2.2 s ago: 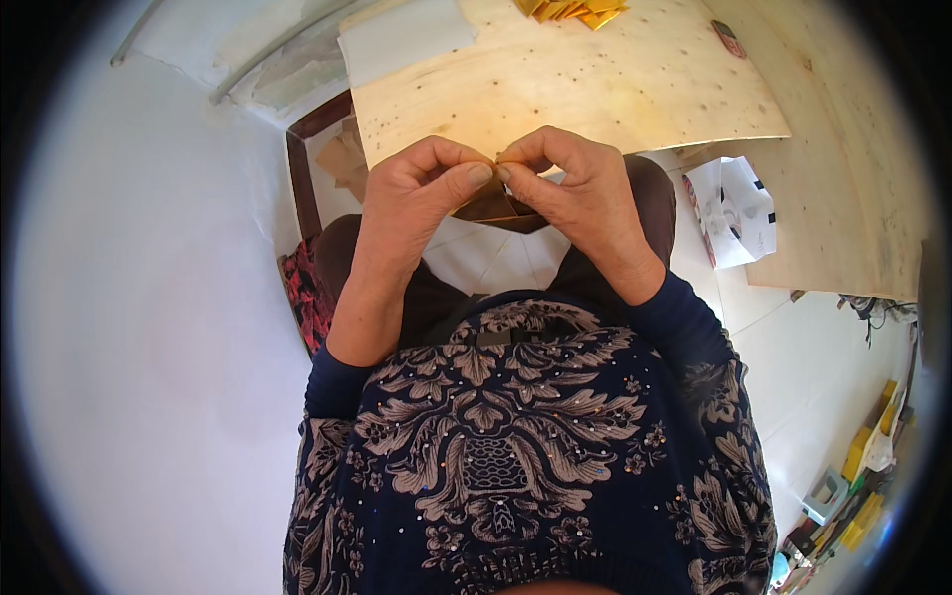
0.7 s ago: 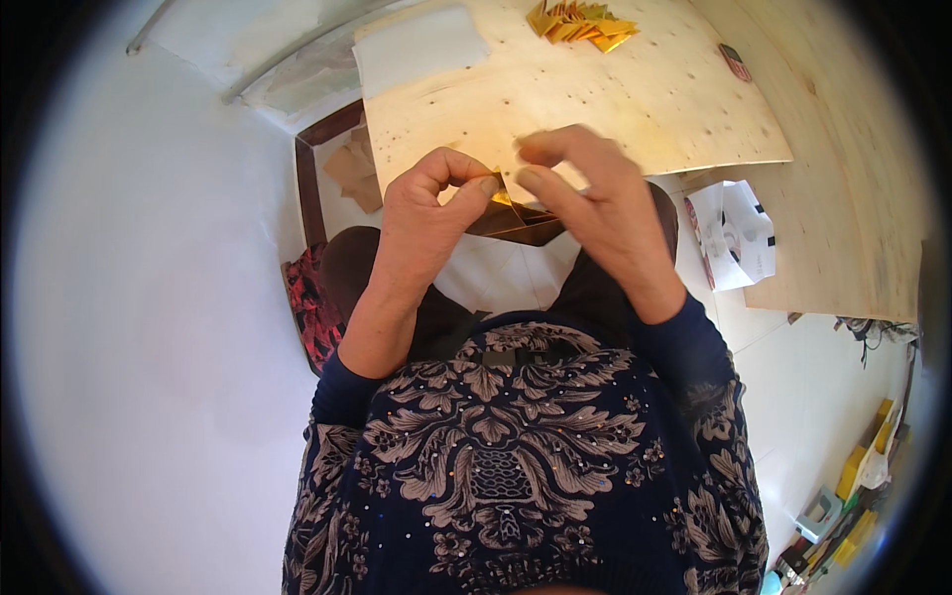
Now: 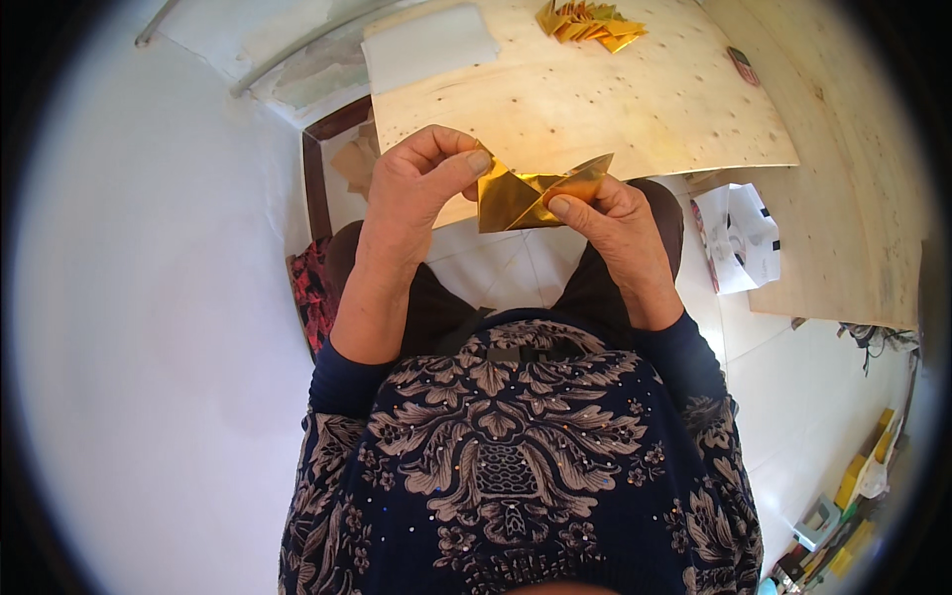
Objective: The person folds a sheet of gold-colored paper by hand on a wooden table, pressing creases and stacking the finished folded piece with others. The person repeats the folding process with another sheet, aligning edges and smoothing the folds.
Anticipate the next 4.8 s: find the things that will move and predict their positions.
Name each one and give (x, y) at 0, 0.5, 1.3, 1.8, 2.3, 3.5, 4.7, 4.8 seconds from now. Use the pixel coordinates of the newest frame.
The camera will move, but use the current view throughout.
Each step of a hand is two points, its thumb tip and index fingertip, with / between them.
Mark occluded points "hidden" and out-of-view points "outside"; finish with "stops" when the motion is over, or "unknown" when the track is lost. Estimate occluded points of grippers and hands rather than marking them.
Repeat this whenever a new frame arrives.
folded gold paper ingot: (533, 196) (515, 174) (498, 174) (500, 175) (503, 173) (500, 203) (553, 70) (553, 49)
left hand: (478, 157)/(477, 155) (466, 150)/(467, 156) (443, 162)/(444, 157) (457, 189)/(463, 162) (490, 211)/(477, 173) (492, 247)/(484, 192) (485, 265)/(495, 254) (495, 277)/(504, 267)
right hand: (553, 200)/(543, 185) (531, 169)/(530, 156) (472, 211)/(482, 173) (475, 211)/(482, 173) (477, 210)/(480, 175) (529, 213)/(539, 217) (578, 79)/(575, 87) (574, 56)/(574, 64)

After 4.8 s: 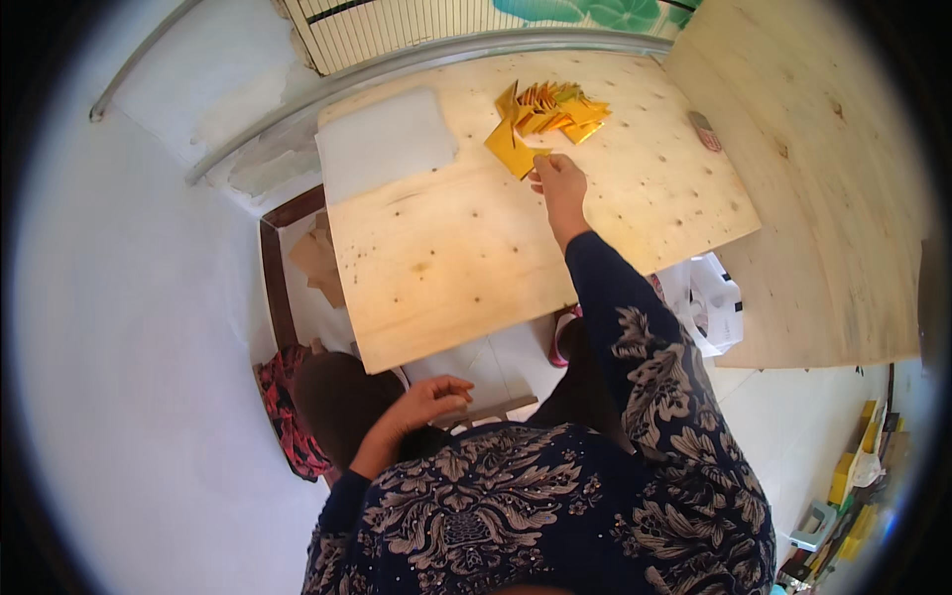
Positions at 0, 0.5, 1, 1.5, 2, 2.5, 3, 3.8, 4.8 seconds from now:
folded gold paper ingot: (515, 152) (509, 115) (502, 111) stops
left hand: (464, 403)/(472, 390) (471, 420)/(476, 402) (463, 408)/(455, 405) (465, 433)/(457, 425) (460, 428)/(451, 420) (467, 426)/(456, 424) (453, 410)/(450, 408) (428, 404)/(422, 404) (466, 381)/(461, 384)
right hand: (537, 156)/(535, 163) (525, 123)/(526, 124) (619, 347)/(632, 326) (660, 364)/(715, 337) (548, 429)/(550, 425) (527, 416)/(532, 412) (531, 419)/(540, 416) (594, 372)/(600, 365) (646, 348)/(648, 333)

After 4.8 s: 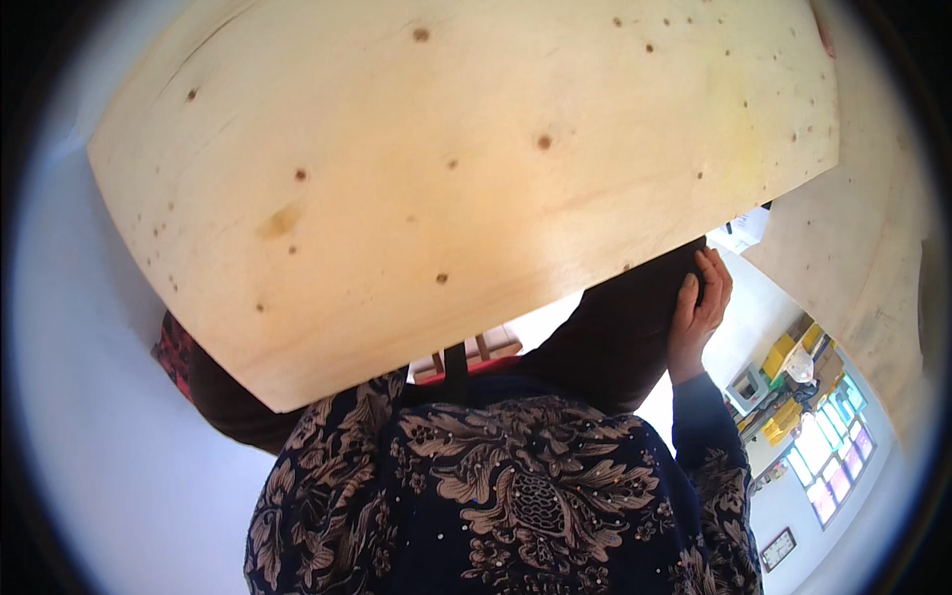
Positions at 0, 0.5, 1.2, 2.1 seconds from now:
left hand: (406, 225)/(401, 230) (429, 254)/(425, 260) (93, 501)/(82, 483) (260, 437)/(246, 422)
right hand: (691, 278)/(699, 256) (676, 257)/(684, 240) (677, 232)/(688, 217) (655, 337)/(709, 318)

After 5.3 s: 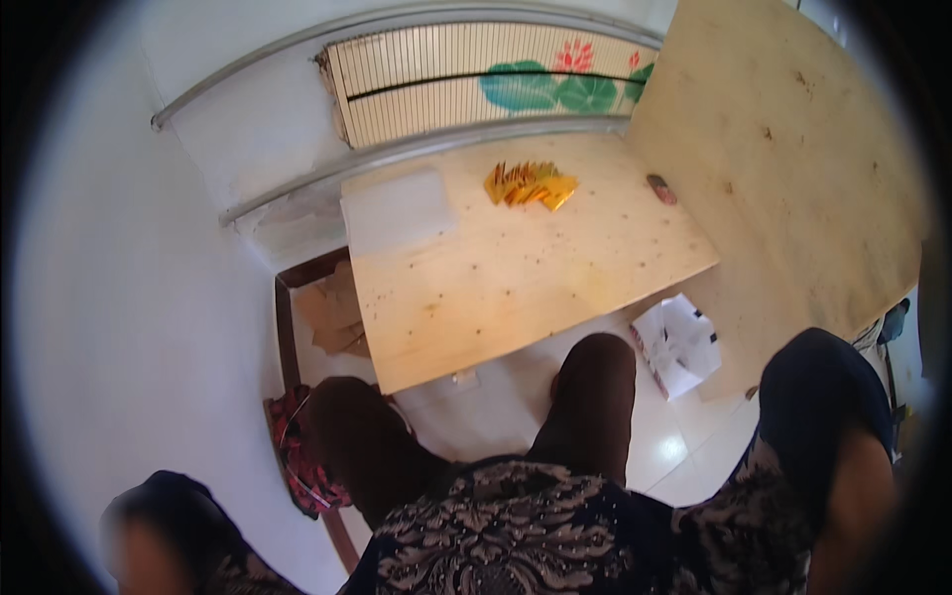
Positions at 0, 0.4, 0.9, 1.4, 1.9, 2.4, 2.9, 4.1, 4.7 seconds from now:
gold foil sheet with white back: (399, 208) (399, 208) (399, 208) (399, 208) (399, 208) (402, 209) (393, 207) (469, 335) (547, 380)

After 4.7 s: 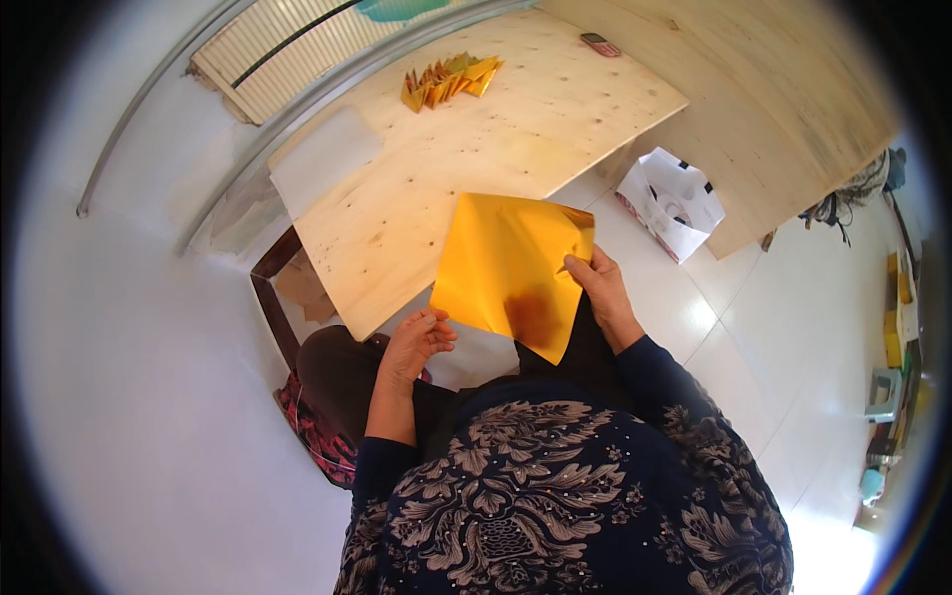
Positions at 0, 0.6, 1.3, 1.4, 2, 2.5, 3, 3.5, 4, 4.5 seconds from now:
gold foil sheet with white back: (513, 271) (505, 259) (477, 265) (451, 272) (403, 256) (409, 256) (407, 252) (399, 253) (392, 235) (385, 274)
folded gold paper ingot: hidden hidden hidden hidden (479, 69) (479, 69) (480, 52) (412, 89) (407, 99) (407, 99)
left hand: (429, 314)/(441, 315) (423, 308)/(427, 321) (409, 290)/(387, 260) (412, 284)/(392, 252) (355, 260)/(354, 269) (364, 267)/(358, 275) (367, 268)/(361, 277) (367, 266)/(361, 274) (355, 246)/(359, 241) (327, 272)/(335, 253)
right hand: (569, 258)/(563, 245) (578, 254)/(573, 241) (556, 265)/(545, 248) (551, 268)/(537, 251) (545, 121)/(542, 124) (513, 68)/(520, 80) (493, 43)/(498, 48) (430, 74)/(430, 80) (480, 157)/(494, 149) (472, 216)/(482, 200)

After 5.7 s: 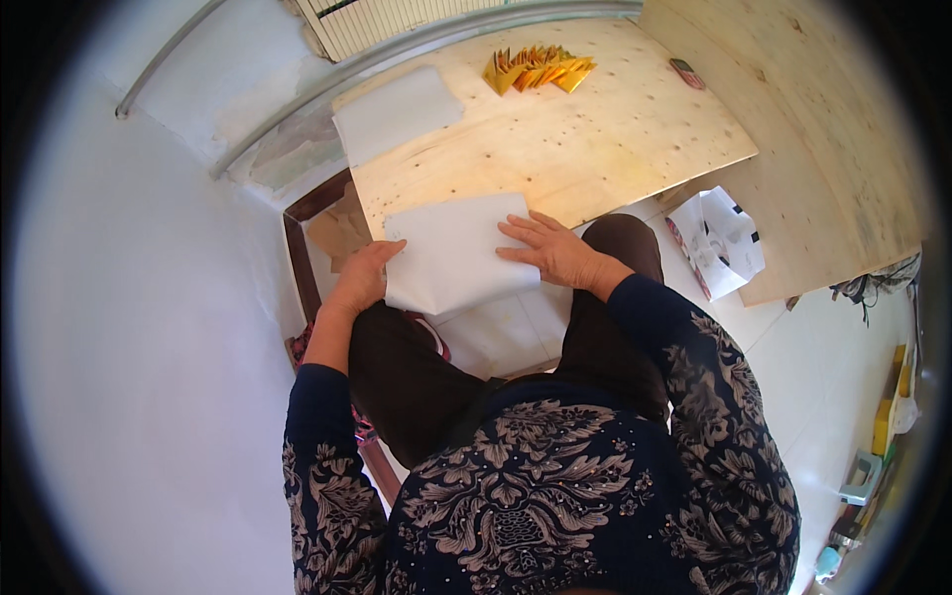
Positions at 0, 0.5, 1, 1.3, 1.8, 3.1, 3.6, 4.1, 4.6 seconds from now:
gold foil sheet with white back: (460, 251) (459, 237) (459, 252) (460, 263) (545, 283) (627, 309) (625, 295) stops
left hand: (389, 271)/(403, 248) (391, 273)/(389, 238) (398, 285)/(387, 276) (401, 294)/(387, 275) (543, 279)/(535, 217) (619, 261)/(619, 258) (613, 252)/(612, 246) (617, 254)/(613, 246) (625, 262)/(624, 252)
right hand: (540, 264)/(505, 251) (525, 245)/(511, 233) (525, 248)/(533, 247) (525, 253)/(531, 259) (596, 280)/(599, 276) (659, 322)/(662, 304) (669, 301)/(663, 298) (674, 299)/(666, 305) (677, 303)/(668, 310)

